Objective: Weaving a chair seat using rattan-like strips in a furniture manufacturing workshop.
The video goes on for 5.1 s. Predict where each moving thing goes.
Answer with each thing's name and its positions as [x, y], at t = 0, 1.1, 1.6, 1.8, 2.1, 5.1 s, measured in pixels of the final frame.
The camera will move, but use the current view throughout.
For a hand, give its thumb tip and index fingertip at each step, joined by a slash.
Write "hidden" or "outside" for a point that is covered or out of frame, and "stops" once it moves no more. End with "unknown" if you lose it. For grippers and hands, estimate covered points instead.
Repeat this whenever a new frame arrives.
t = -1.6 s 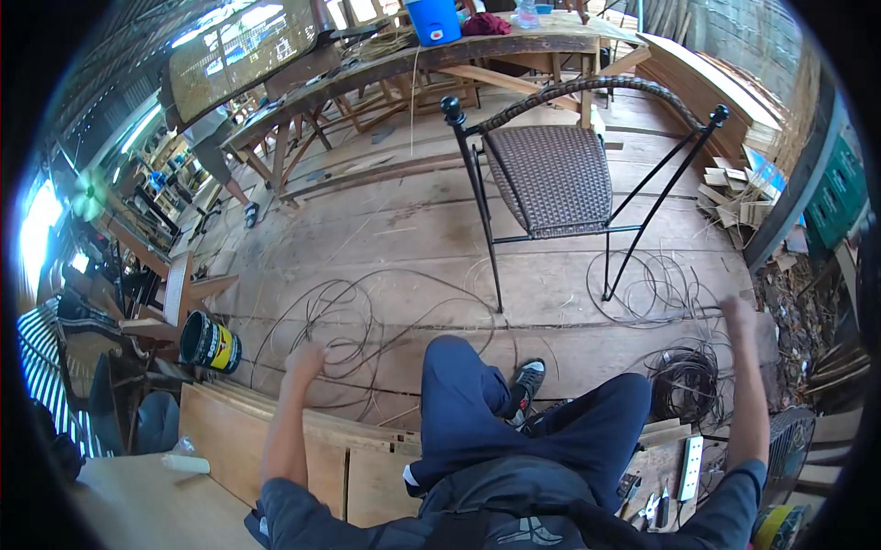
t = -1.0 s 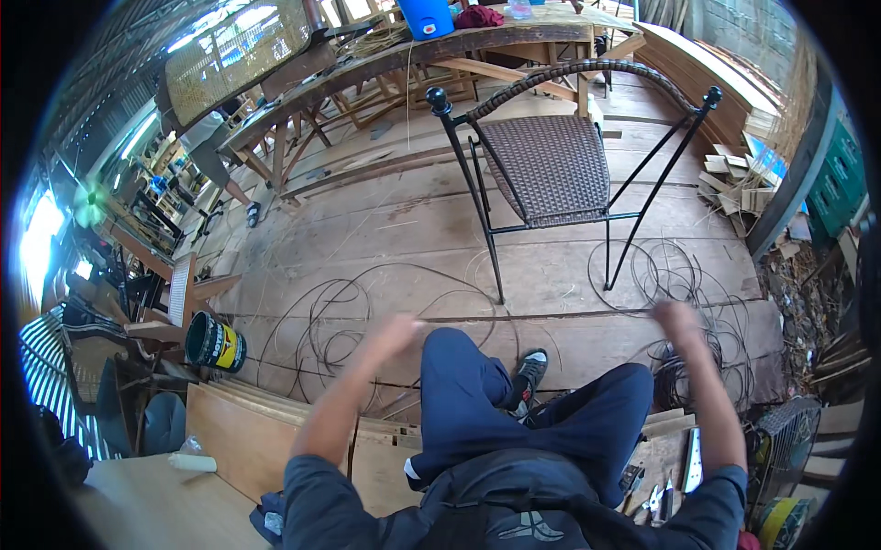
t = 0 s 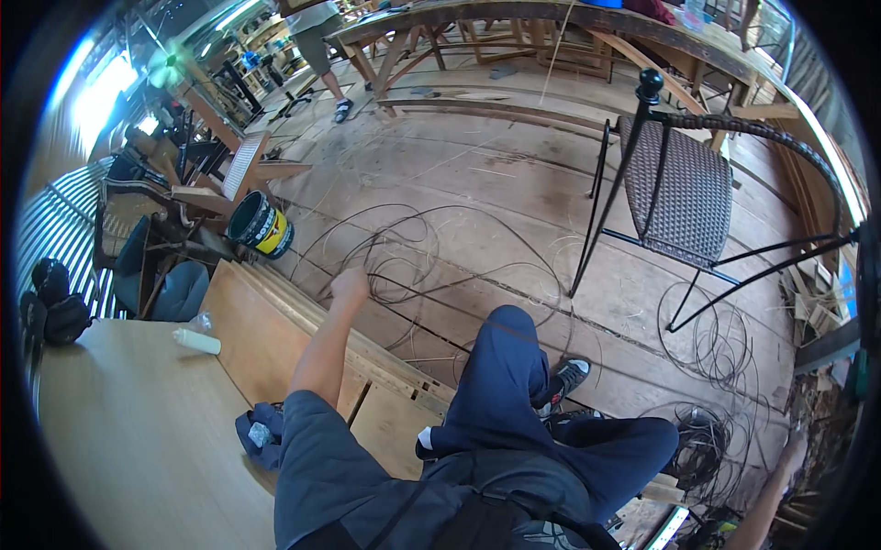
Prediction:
long dark brown rattan strip: [509, 364] [461, 279] [615, 334] [538, 307] [651, 342] [567, 321]
left hand: [375, 279]/[373, 281] [365, 276]/[364, 279] [582, 325]/[573, 320] [423, 290]/[414, 295] [508, 316]/[495, 321] [469, 262]/[456, 266]
right hand: [793, 424]/[796, 421] [787, 396]/[784, 397] [661, 346]/[664, 343] [780, 403]/[786, 391] [759, 360]/[757, 356] [802, 396]/[807, 380]

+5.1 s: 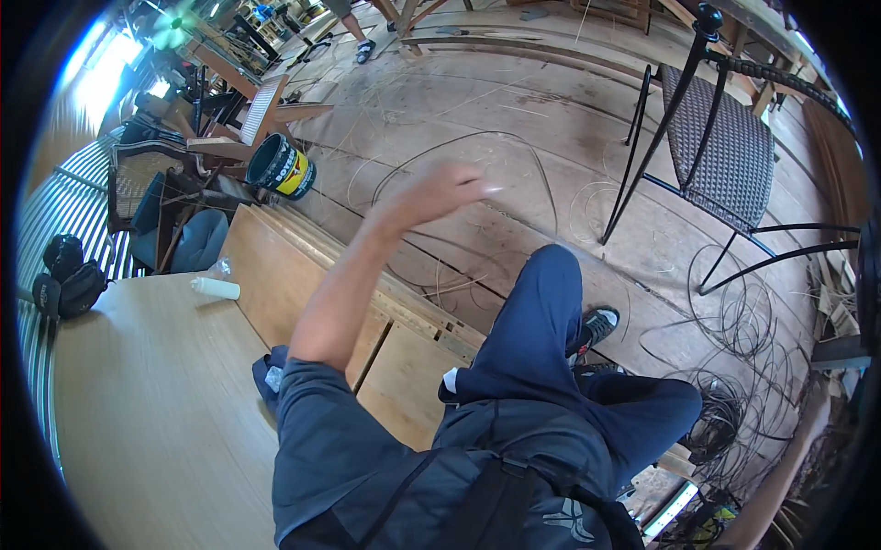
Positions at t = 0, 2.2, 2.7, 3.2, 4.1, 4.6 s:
long dark brown rattan strip: [619, 268] [642, 295] [649, 316] [590, 241] [623, 320] [633, 310]
left hand: [524, 188]/[509, 191] [530, 234]/[517, 230] [624, 307]/[611, 302] [494, 210]/[483, 210] [614, 304]/[602, 297] [623, 290]/[612, 285]
right hand: [824, 415]/[831, 400] [737, 389]/[737, 387] [679, 331]/[687, 311] [748, 408]/[754, 405] [629, 345]/[629, 330] [649, 339]/[649, 327]

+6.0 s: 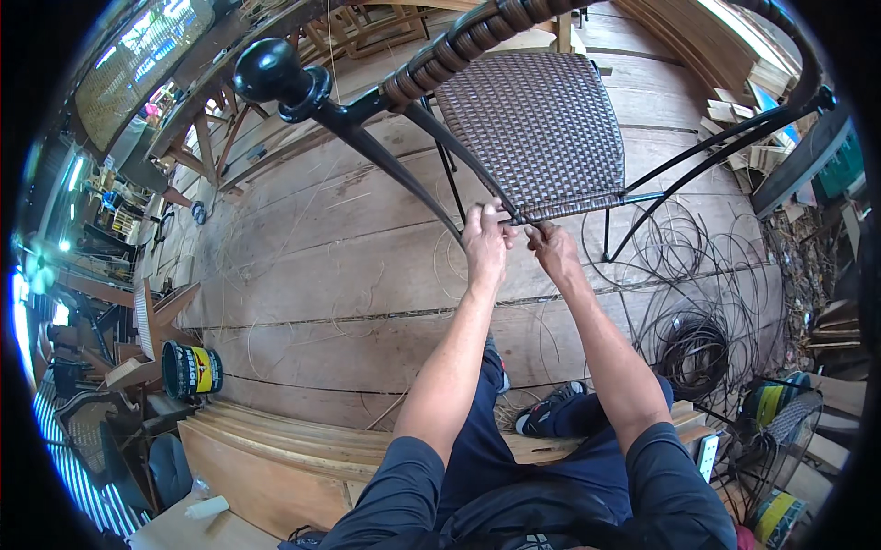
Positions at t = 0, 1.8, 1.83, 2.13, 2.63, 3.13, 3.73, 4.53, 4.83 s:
long dark brown rattan strip: [520, 227] [537, 231] [536, 230] [532, 225] [533, 233] [540, 230] [546, 227] [553, 230] [556, 232]
left hand: [489, 209]/[500, 212] [501, 216]/[490, 208] [501, 214]/[492, 208] [503, 219]/[492, 203] [511, 225]/[503, 219] [531, 253]/[528, 252] [533, 250]/[533, 246] [528, 240]/[530, 235] [531, 248]/[529, 240]
right hand: [533, 231]/[534, 234] [532, 233]/[525, 229] [531, 232]/[522, 228] [524, 231]/[518, 225] [530, 241]/[531, 235] [545, 237]/[542, 221] [546, 230]/[542, 231] [560, 245]/[560, 241] [564, 241]/[558, 235]

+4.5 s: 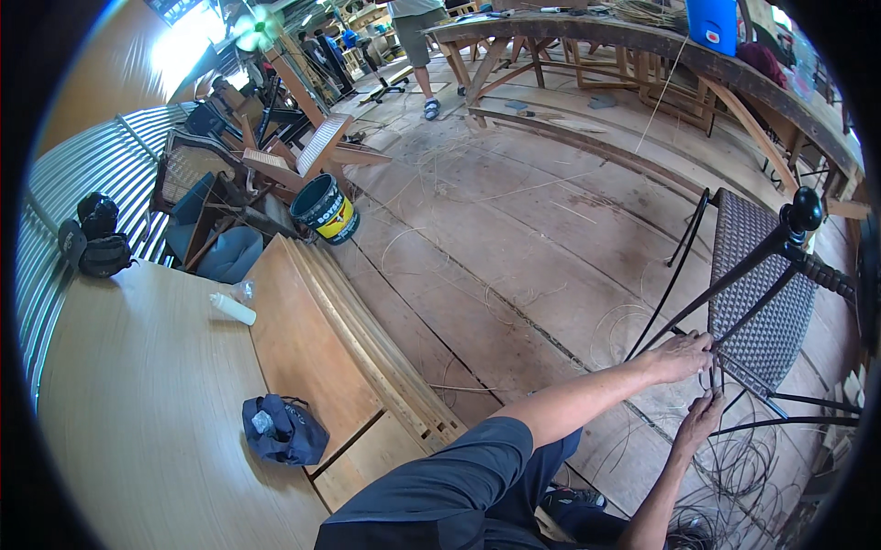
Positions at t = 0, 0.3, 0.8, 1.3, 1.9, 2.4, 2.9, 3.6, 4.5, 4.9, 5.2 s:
long dark brown rattan strip: [716, 378] [718, 382] [703, 377] [716, 367] [715, 357] [712, 385] [696, 354] [698, 414] [703, 361] [700, 369] [688, 375]
left hand: [699, 371]/[702, 369] [699, 379]/[702, 372] [697, 370]/[694, 359] [703, 369]/[699, 364] [700, 365]/[706, 350] [693, 378]/[688, 376] [677, 368]/[669, 367] [678, 344]/[669, 342] [692, 320]/[689, 319] [690, 326]/[687, 318] [696, 315]/[688, 302]
right hand: [709, 393]/[710, 390] [714, 393]/[713, 385] [687, 387]/[693, 377] [713, 379]/[716, 367] [706, 365]/[702, 358] [693, 380]/[688, 372] [697, 388]/[698, 381] [678, 496]/[675, 503] [699, 377]/[707, 371] [701, 390]/[694, 390] [683, 396]/[673, 397]

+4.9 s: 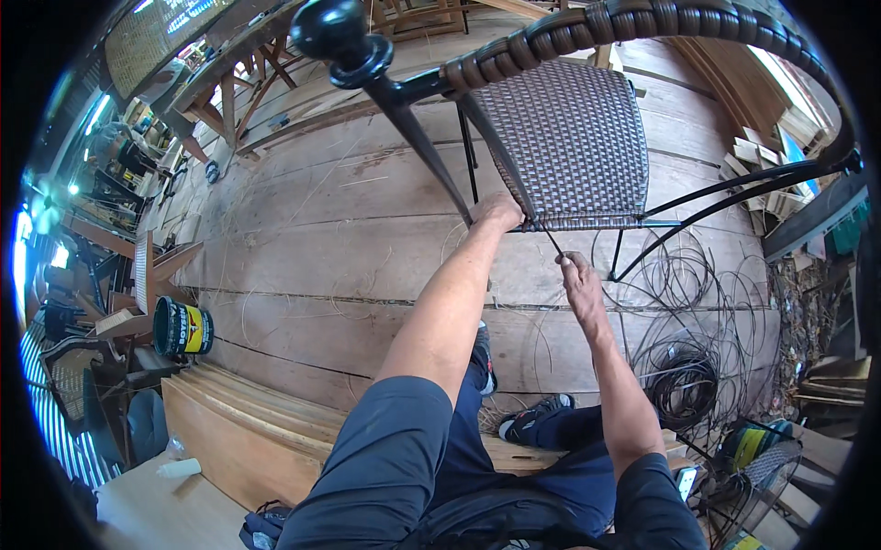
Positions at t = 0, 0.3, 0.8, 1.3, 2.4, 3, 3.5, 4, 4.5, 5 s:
long dark brown rattan strip: [553, 242] [542, 256] [537, 269] [547, 266] [560, 239] [543, 252] [543, 267] [538, 269] [530, 298] [549, 415]
left hand: [515, 211]/[510, 205] [512, 198]/[498, 192] [519, 235]/[518, 223] [531, 235]/[524, 227] [536, 231]/[533, 218] [530, 233]/[529, 212] [534, 234]/[527, 228] [538, 235]/[528, 227] [510, 287]/[516, 266] [503, 231]/[505, 197]
right hand: [565, 261]/[559, 264] [551, 277]/[542, 284] [541, 297]/[541, 292] [576, 279]/[558, 285] [564, 244]/[558, 247] [541, 275]/[539, 267] [576, 275]/[555, 286] [553, 283]/[537, 295] [511, 341]/[506, 340] [562, 520]/[569, 511]

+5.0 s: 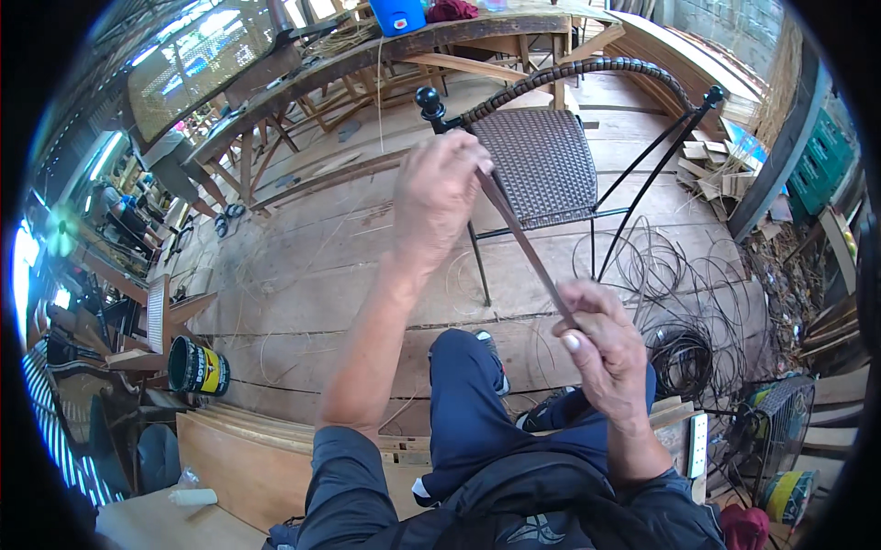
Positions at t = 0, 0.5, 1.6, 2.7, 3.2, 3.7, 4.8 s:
long dark brown rattan strip: [523, 245] [562, 426] [440, 175] [373, 147] [487, 82] [472, 130] [515, 323]
left hand: [484, 171]/[483, 158] [476, 509]/[461, 485] [217, 438]/[221, 405] [71, 183]/[104, 107] [275, 276]/[336, 216] [283, 284]/[328, 246] [312, 336]/[312, 328]
right hand: [563, 340]/[565, 330] [629, 368]/[618, 354] [626, 347]/[607, 352] [633, 325]/[616, 332] [640, 322]/[624, 329] unknown

